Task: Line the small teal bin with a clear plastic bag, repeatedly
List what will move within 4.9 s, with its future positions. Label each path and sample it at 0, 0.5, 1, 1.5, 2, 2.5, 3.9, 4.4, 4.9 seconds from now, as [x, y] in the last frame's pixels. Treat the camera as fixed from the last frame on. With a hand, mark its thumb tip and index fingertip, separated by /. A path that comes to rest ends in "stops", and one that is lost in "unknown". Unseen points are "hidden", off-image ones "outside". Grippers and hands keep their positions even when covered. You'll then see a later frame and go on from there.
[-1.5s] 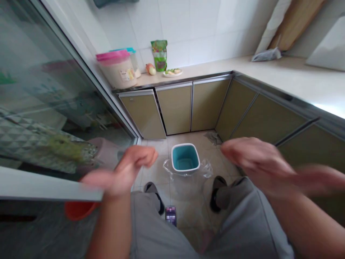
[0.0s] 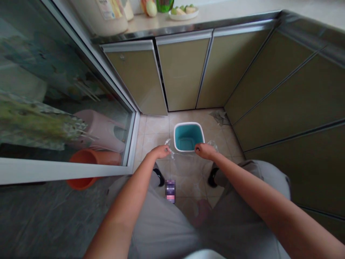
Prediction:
clear plastic bag: [190, 167] [189, 165] [186, 165] [189, 164] [191, 163] [192, 163] [192, 176] [219, 94] [201, 205]
white hinged bin rim: [189, 137] [189, 136] [187, 135] [179, 124] [183, 111] [182, 110] [207, 130] stops
left hand: [170, 152]/[170, 152] [168, 150]/[168, 149] [169, 146]/[169, 144] [170, 145]/[170, 142] [170, 145]/[170, 142] [171, 146]/[171, 143] [161, 142]/[159, 149] unknown
right hand: [196, 150]/[196, 151] [194, 152]/[191, 151] [194, 147]/[193, 146] [192, 124]/[192, 123] [189, 101]/[192, 101] [191, 100]/[192, 100] [232, 150]/[231, 154] unknown

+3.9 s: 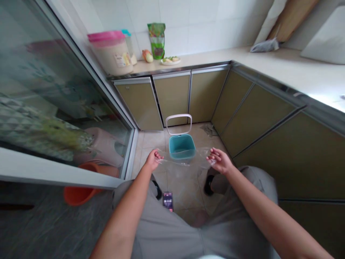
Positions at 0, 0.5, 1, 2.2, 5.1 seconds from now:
clear plastic bag: [184, 175] [188, 109] [193, 199] [186, 140] [181, 143]
right hand: [211, 149]/[211, 153] [230, 22]/[217, 35] [204, 194]/[211, 200] [208, 116]/[205, 103] [180, 154]/[178, 150]

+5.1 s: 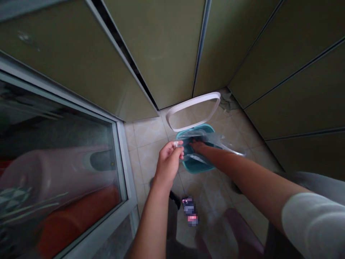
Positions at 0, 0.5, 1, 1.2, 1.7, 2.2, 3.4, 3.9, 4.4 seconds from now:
clear plastic bag: [198, 146] [201, 141] [201, 152] [201, 152] [204, 152] [203, 151] [201, 152] [204, 152] [201, 152]
left hand: [183, 146]/[184, 143] [186, 143]/[185, 141] [174, 149]/[172, 145] [170, 153]/[166, 146] [190, 161]/[190, 156] [186, 163]/[186, 164] [184, 178]/[185, 179] [184, 158]/[181, 157] [180, 148]/[176, 150]

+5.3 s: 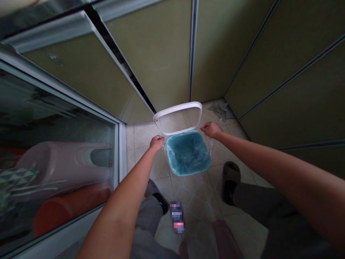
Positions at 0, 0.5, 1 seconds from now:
left hand: [164, 138]/[165, 141] [165, 138]/[165, 139] [160, 131]/[162, 131]
right hand: [201, 129]/[203, 131] [200, 129]/[202, 131] [203, 123]/[202, 121]

